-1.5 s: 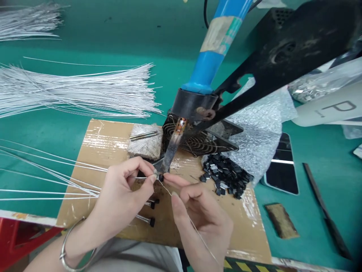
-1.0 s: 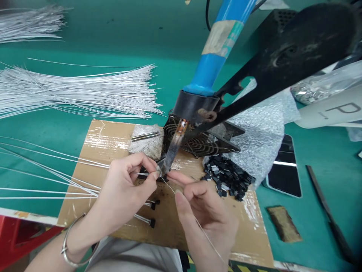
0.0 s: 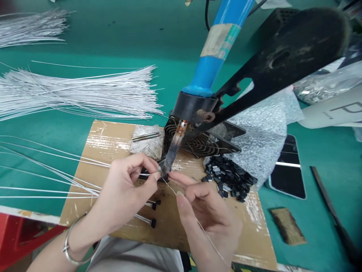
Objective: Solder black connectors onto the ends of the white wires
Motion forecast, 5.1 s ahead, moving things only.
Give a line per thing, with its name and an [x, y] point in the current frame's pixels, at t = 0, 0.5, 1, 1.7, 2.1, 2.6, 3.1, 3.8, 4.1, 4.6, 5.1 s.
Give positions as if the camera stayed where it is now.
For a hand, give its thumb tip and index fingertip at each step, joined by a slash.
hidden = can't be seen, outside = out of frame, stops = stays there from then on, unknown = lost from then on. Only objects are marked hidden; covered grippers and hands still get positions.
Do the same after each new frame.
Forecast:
thin silver solder wire: [197, 220] [194, 218] [194, 218] [192, 218] [191, 218] [191, 219] [191, 219] [190, 219] stops
right hand: [180, 190]/[182, 207] [177, 191]/[181, 205] [178, 190]/[180, 204] [177, 191]/[178, 205] [175, 191]/[178, 204] [173, 193]/[177, 205] [172, 194]/[176, 205] [172, 192]/[176, 203] [171, 193]/[175, 204] [170, 192]/[174, 203] [171, 192]/[173, 201]

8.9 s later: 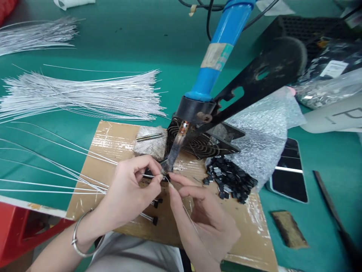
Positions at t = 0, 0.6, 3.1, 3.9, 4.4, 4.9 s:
thin silver solder wire: [186, 212] [186, 211] hidden hidden [235, 255] [186, 248]
small black connector: [167, 178] [167, 178] [158, 203] stops
pair of white wires: hidden hidden hidden [63, 133] [42, 168] hidden
left hand: [161, 179]/[160, 182] [160, 178]/[159, 182] [128, 122]/[129, 116] [106, 128]/[105, 132] [99, 166]/[116, 163] unknown

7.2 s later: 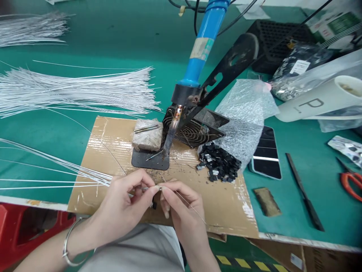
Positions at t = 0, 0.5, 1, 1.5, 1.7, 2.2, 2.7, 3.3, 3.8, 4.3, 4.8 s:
thin silver solder wire: [187, 202] [185, 198] [190, 204] [190, 205] [190, 204] [188, 198] [190, 207] [192, 205] [194, 205] stops
right hand: [163, 188]/[158, 190] [166, 189]/[165, 196] [167, 188]/[162, 192] [167, 186]/[161, 190] [167, 187]/[162, 191] [175, 184]/[162, 182] [163, 188]/[159, 187] [165, 189]/[161, 190] [167, 189]/[162, 193] [168, 191]/[165, 197] [169, 190]/[164, 194]

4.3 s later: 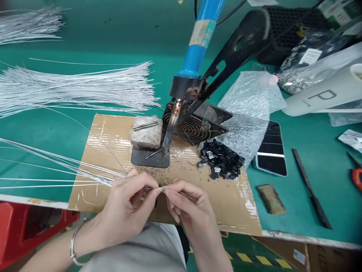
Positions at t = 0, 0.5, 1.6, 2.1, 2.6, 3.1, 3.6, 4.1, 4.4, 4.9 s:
thin silver solder wire: [195, 202] [195, 201] [194, 203] [212, 204] [226, 204] [230, 210] [219, 206] [210, 203] [198, 199] [195, 199]
pair of white wires: [82, 163] [81, 167] [83, 167] [82, 168] [82, 168] [81, 166] [81, 168] [83, 172] [84, 171] [86, 171]
small black connector: hidden hidden hidden hidden [201, 166] [194, 171] [185, 176] [174, 182] [164, 180] [162, 181]
left hand: [154, 188]/[156, 199] [155, 186]/[156, 197] [154, 185]/[157, 196] [153, 179]/[154, 188] [152, 179]/[155, 184] [149, 178]/[150, 187] [148, 176]/[149, 183] [151, 177]/[151, 185] [153, 178]/[154, 187] [155, 179]/[157, 189]
right hand: [168, 190]/[165, 196] [168, 188]/[163, 192] [168, 187]/[163, 190] [190, 178]/[180, 174] [203, 166]/[201, 166] [199, 173]/[197, 171] [188, 176]/[186, 175] [174, 178]/[176, 179] [165, 174]/[164, 180] [162, 175]/[162, 181]

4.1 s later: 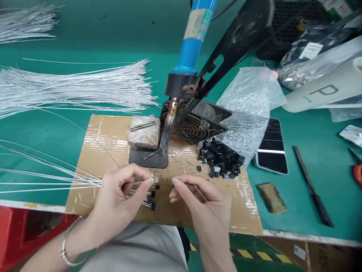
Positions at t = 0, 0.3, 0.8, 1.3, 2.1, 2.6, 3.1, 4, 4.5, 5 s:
thin silver solder wire: [209, 205] [197, 201] [194, 201] [192, 203] [190, 201] [188, 200] [197, 202] [194, 193] stops
pair of white wires: [78, 175] [79, 175] [81, 175] [81, 172] [80, 172] [81, 171] [82, 164] [84, 155] stops
small black connector: [173, 184] [162, 182] [160, 183] [159, 184] [158, 183] [159, 182] [161, 172] [162, 161] stops
left hand: [148, 179]/[149, 187] [150, 180]/[151, 189] [153, 181]/[155, 191] [151, 182]/[153, 195] [151, 181]/[153, 193] [153, 180]/[154, 191] [152, 172]/[154, 180] [152, 158]/[154, 165] stops
right hand: [172, 179]/[174, 180] [163, 176]/[162, 181] [160, 176]/[160, 183] [160, 177]/[159, 184] [159, 177]/[160, 185] [163, 176]/[160, 182] [185, 178]/[181, 191] [173, 169]/[176, 181] stops

